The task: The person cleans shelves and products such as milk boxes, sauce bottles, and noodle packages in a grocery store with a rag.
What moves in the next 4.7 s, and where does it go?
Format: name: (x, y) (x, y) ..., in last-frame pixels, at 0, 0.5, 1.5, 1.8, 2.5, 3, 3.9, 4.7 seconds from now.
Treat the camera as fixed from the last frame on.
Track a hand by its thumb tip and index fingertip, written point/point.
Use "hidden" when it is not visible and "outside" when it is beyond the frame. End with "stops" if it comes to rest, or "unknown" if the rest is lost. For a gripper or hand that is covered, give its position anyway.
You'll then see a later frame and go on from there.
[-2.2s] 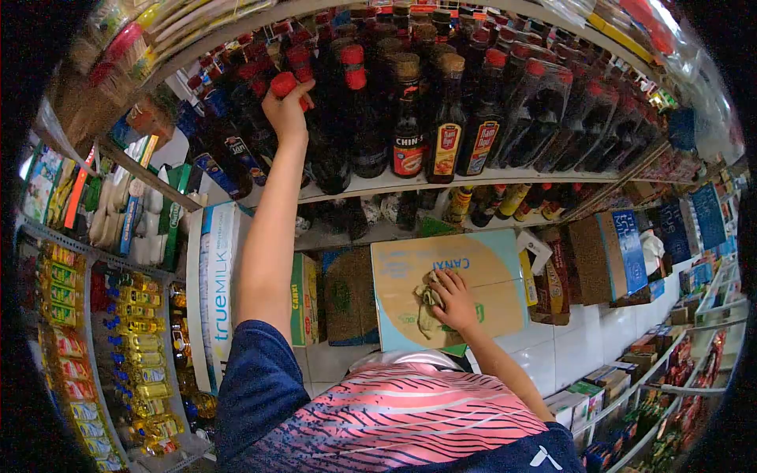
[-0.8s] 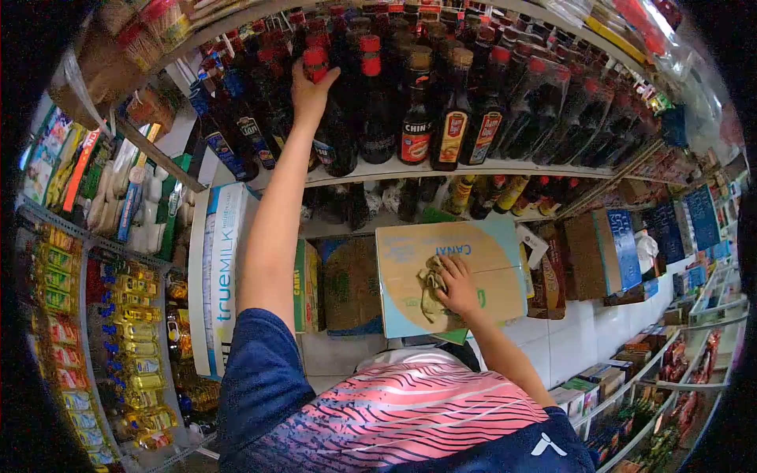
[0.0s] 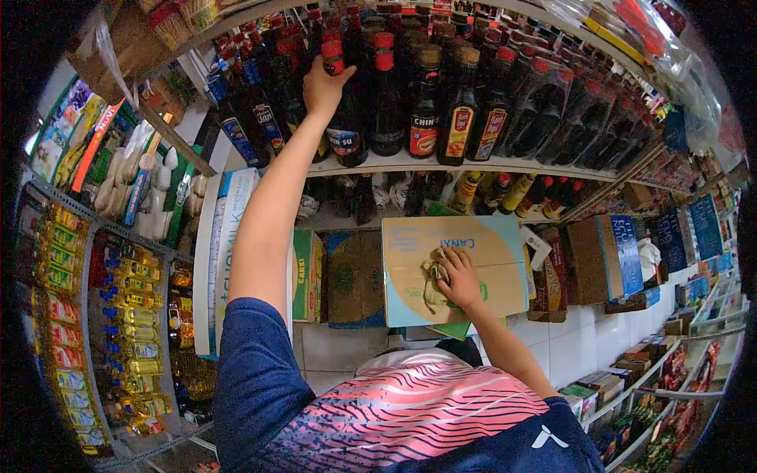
olive-yellow cleaning rag: (434, 276) (437, 275) (434, 276) (468, 277) (503, 300) (457, 256) (584, 324) (660, 291)
left hand: (355, 67)/(329, 58) (358, 79)/(326, 58) (407, 216)/(389, 188) (462, 296)/(463, 267) (490, 297)/(508, 282) (449, 268)/(460, 251) (584, 327)/(585, 316) (662, 289)/(661, 287)
right hand: (440, 282)/(441, 259) (443, 280)/(444, 259) (442, 278)/(445, 255) (493, 276)/(494, 260) (494, 328)/(504, 309) (459, 415)/(458, 411) unknown

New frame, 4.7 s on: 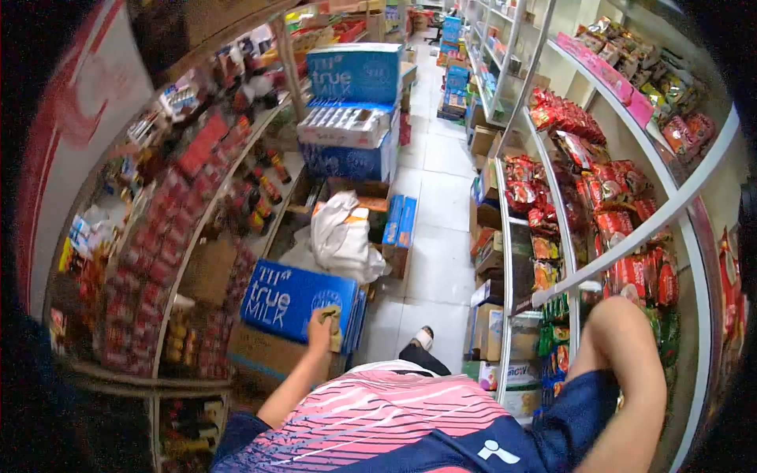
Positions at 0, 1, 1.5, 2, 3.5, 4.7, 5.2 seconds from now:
olive-yellow cleaning rag: (331, 323) (550, 156) (568, 179) (563, 170) (590, 224) (581, 200) (581, 200)
left hand: (330, 318)/(328, 312) (552, 153)/(551, 150) (565, 185)/(569, 175) (562, 173)/(564, 166) (572, 193)/(576, 194) (566, 195)/(579, 199) (566, 194)/(579, 197)
right hand: outside (551, 237)/(547, 238) (596, 363)/(599, 373) (594, 333)/(597, 337) (594, 227)/(595, 230) (572, 103)/(578, 98) (574, 82)/(580, 81)

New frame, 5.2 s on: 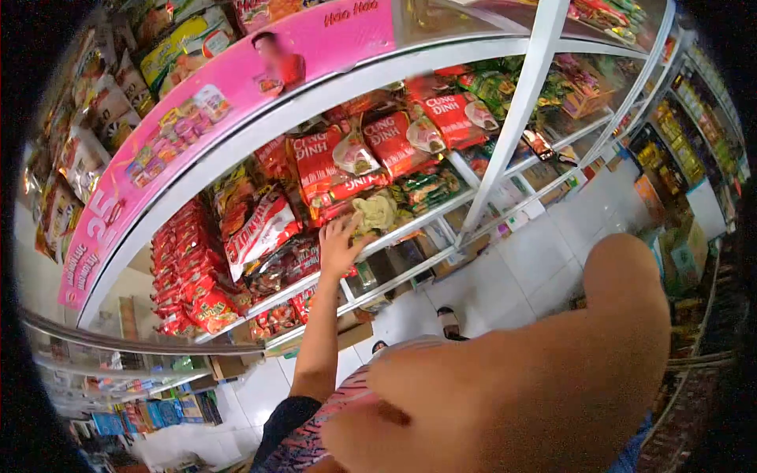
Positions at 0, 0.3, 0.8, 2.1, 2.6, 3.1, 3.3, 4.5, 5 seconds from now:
olive-yellow cleaning rag: (375, 213) (375, 213) (328, 239) (319, 249) (301, 277) (372, 233) (348, 245) (65, 295) (121, 178)
left hand: (370, 239)/(359, 216) (375, 236)/(355, 208) (341, 244)/(332, 240) (334, 254)/(319, 251) (311, 292)/(300, 276) (397, 237)/(384, 229) (363, 251)/(349, 242) (61, 292)/(59, 295) (183, 153)/(137, 96)
right hand: (542, 291)/(556, 262) (561, 361)/(574, 352) (528, 145)/(532, 141) (437, 227)/(438, 204) (416, 226)/(410, 204) (438, 223)/(431, 210) (514, 180)/(511, 181) (613, 406)/(629, 384) (203, 426)/(158, 394)

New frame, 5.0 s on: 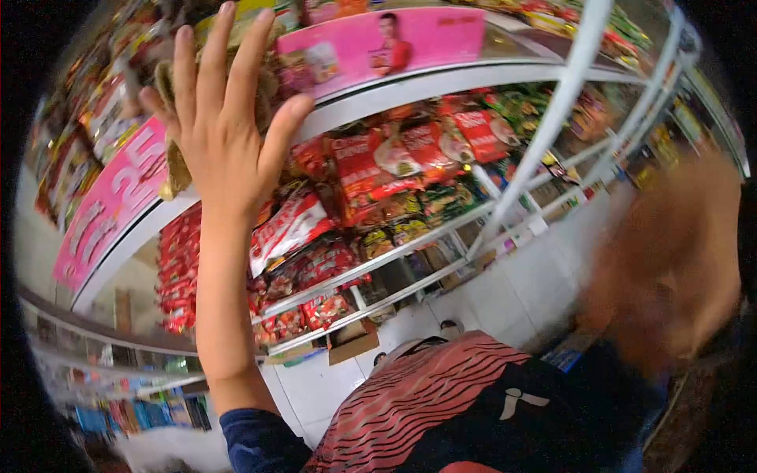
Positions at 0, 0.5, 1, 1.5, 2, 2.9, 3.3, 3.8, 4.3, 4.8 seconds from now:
olive-yellow cleaning rag: (213, 101) (177, 124) (438, 47) (435, 28) (436, 42) (410, 35) (402, 32) (416, 19) (432, 25) (427, 25)
left hand: (310, 92)/(265, 18) (123, 101)/(136, 83) (143, 118)/(151, 115) (159, 114)/(152, 116) stops
right hand: (325, 418)/(279, 375) (165, 184)/(144, 124) (444, 45)/(458, 11) (424, 27)/(440, 14) (424, 42)/(466, 24) (400, 26)/outside (380, 44)/outside (416, 18)/outside (420, 7)/outside (432, 22)/outside

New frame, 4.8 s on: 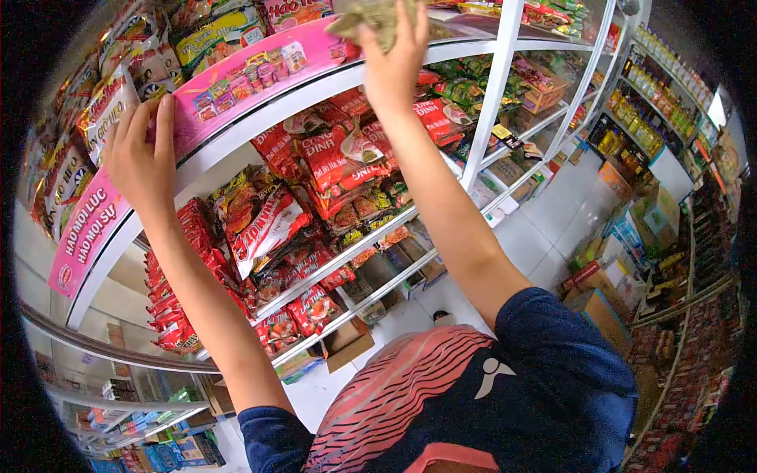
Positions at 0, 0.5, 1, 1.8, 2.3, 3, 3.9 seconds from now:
olive-yellow cleaning rag: (369, 21) (398, 22) (364, 23) (311, 47) (359, 28) (69, 263) (63, 284)
left hand: (167, 99)/(157, 103) (167, 101)/(156, 108) (165, 102)/(155, 106) (169, 106)/(161, 95) (368, 54)/(364, 22) (68, 262)/(56, 256) (56, 271)/(51, 276)
right hand: (373, 18)/outside (380, 29)/(416, 5) (352, 33)/(387, 3) (302, 72)/(340, 3) (395, 6)/outside (387, 15)/(392, 4) (385, 13)/(388, 4)

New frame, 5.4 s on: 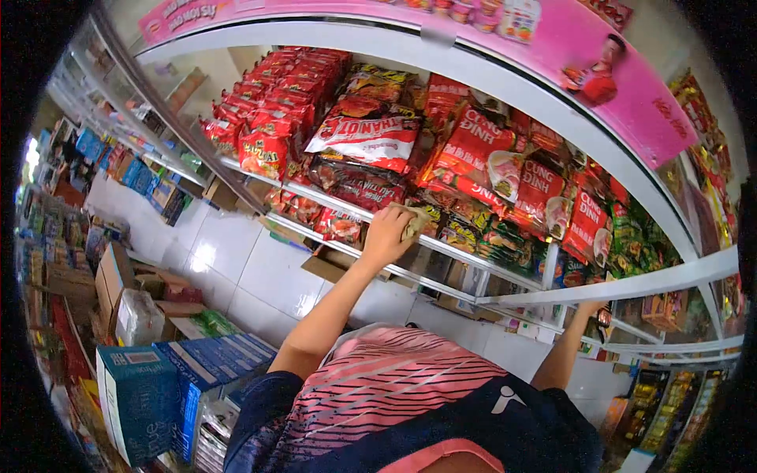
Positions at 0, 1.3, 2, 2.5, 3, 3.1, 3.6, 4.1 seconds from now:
olive-yellow cleaning rag: (413, 222) (404, 225) (507, 245) (532, 255) (523, 254) (522, 250) (432, 215) (391, 224)
left hand: (416, 233)/(410, 218) (437, 227)/(429, 211) (407, 222)/(407, 198) (409, 222)/(408, 197) (409, 221)/(406, 196) (407, 220)/(404, 197) (446, 235)/(449, 221) (429, 234)/(422, 222)
right hand: (596, 281)/(603, 280) (573, 317)/(569, 318) (511, 247)/(520, 244) (527, 258)/(535, 250) (510, 257)/(516, 248) (506, 249)/(516, 243) (504, 311)/(499, 305) (583, 283)/(582, 295)

